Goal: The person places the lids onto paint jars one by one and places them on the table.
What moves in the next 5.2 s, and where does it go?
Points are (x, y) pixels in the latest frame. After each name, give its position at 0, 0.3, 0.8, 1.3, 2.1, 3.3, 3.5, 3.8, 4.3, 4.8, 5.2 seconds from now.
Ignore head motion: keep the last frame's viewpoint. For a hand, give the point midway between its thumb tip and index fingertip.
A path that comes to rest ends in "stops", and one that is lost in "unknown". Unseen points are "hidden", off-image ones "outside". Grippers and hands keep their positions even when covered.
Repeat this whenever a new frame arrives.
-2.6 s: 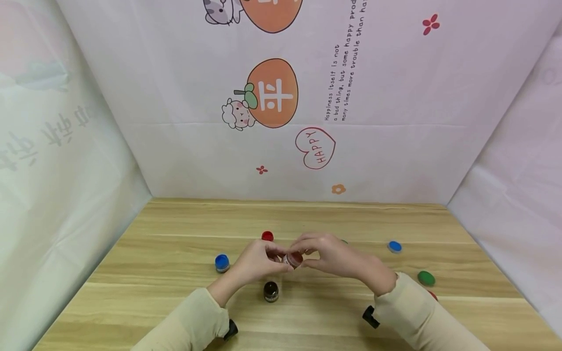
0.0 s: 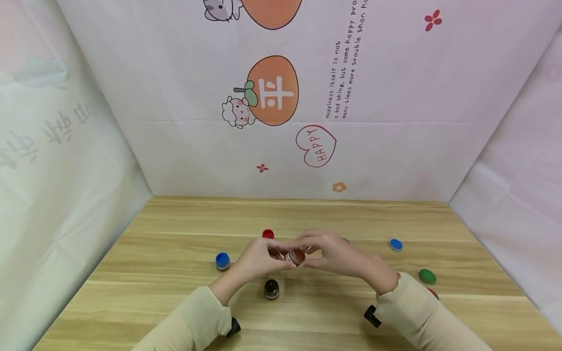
reddish-brown paint jar with lid: (295, 256) (295, 257) (295, 256) (295, 256) (294, 254) (304, 251) (309, 251) (320, 252) (338, 257) (343, 263) (342, 265)
left hand: (301, 260) (301, 259) (300, 260) (300, 259) (300, 257) (286, 250) (278, 249) (257, 242) (232, 242) (229, 252) (233, 262)
right hand: (299, 257) (299, 257) (299, 257) (299, 257) (299, 253) (308, 250) (312, 250) (322, 251) (339, 256) (344, 263) (344, 265)

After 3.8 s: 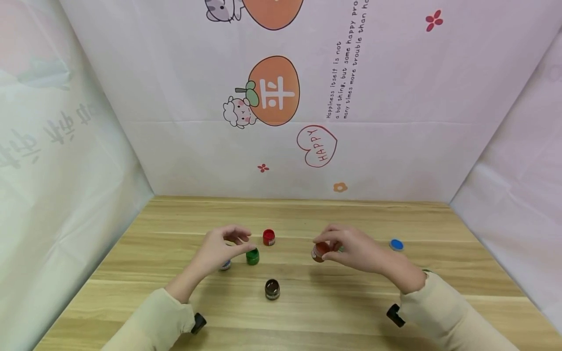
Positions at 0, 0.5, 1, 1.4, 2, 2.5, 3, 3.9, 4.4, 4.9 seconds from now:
reddish-brown paint jar with lid: (321, 252) (338, 257) (343, 263) stops
blue paint jar: (226, 265) (226, 265) (226, 265) (223, 260) (225, 259) (223, 250) (225, 242) (231, 243) (234, 246) (236, 246)
left hand: (258, 242) (233, 242) (230, 251) (234, 261) (232, 264) (231, 252) (233, 244) (238, 245) (241, 247) (243, 249)
right hand: (323, 251) (339, 256) (345, 263) (345, 265) (344, 265) (346, 261) (355, 251) (391, 239) (395, 243) (397, 247)

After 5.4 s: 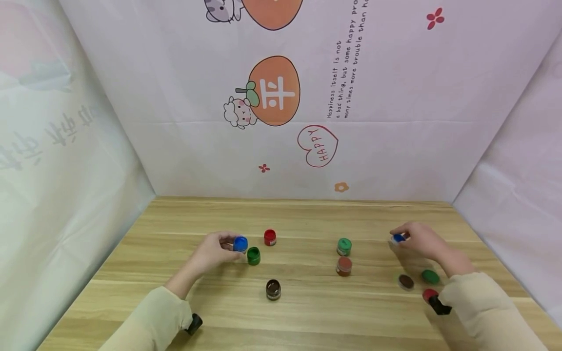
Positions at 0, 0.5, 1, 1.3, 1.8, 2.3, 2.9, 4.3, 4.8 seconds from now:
blue paint jar: (240, 245) (245, 244) (255, 243) (263, 244) (272, 246) (279, 249) (286, 249) (291, 257) (292, 257)
blue jar lid: (399, 238) (389, 237) (373, 233) (360, 231) (343, 235) (325, 237) (309, 240) (295, 252) (295, 252)
left hand: (248, 247) (252, 246) (263, 245) (270, 246) (278, 249) (286, 250) (292, 252) (297, 257) (298, 258)
right hand: (400, 240) (391, 237) (374, 232) (361, 232) (343, 236) (327, 240) (309, 244) (296, 254) (295, 256)

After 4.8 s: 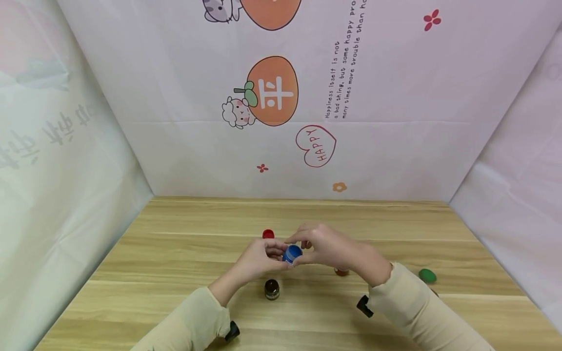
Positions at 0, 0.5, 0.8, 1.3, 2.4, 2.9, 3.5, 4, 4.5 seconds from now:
right hand: (294, 255) (296, 256) (298, 255) (301, 254) (301, 256) stops

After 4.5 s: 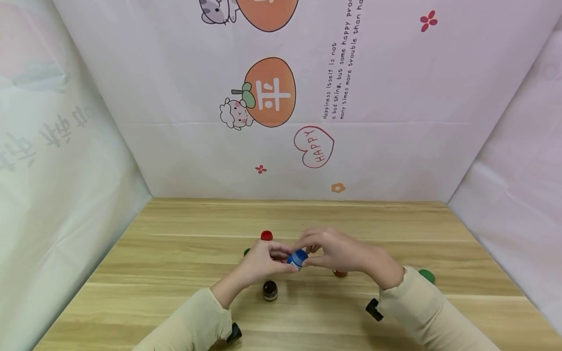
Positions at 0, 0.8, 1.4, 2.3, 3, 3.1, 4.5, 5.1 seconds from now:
blue paint jar: (295, 260) (295, 261) (295, 260) (293, 258) (292, 254) (293, 254) (337, 246) (356, 245)
blue jar lid: (300, 256) (299, 257) (299, 257) (298, 254) (297, 250) (297, 249) (339, 240) (359, 241)
left hand: (302, 261) (301, 262) (302, 261) (301, 258) (298, 254) (298, 254) (274, 288) (275, 293)
right hand: (302, 260) (300, 261) (301, 261) (299, 257) (297, 252) (298, 252) (339, 242) (359, 243)

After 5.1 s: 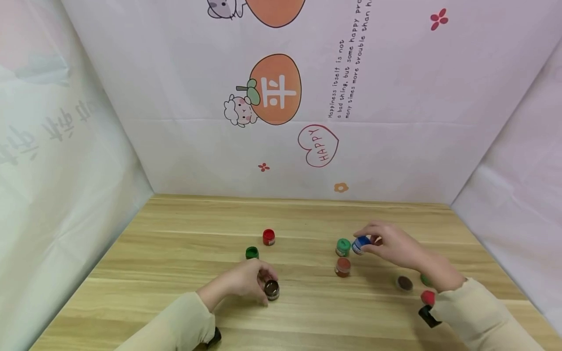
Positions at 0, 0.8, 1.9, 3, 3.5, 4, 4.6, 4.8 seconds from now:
blue paint jar: (360, 246) (363, 256) stops
blue jar lid: (363, 242) (365, 252) stops
dark brown paint jar: (271, 290) (272, 288) (276, 276) (277, 259) (279, 260) (281, 260) (287, 263) (288, 263)
dark brown jar lid: (405, 283) (405, 283) (405, 283) hidden (405, 283) (405, 282) (391, 269) (383, 263)
left hand: (278, 293) (277, 292) (283, 280) (285, 261) (286, 263) (288, 263) (293, 265) (294, 265)
right hand: (363, 244) (365, 253) (366, 253) (394, 278) (406, 287) (405, 286) (391, 273) (383, 267)

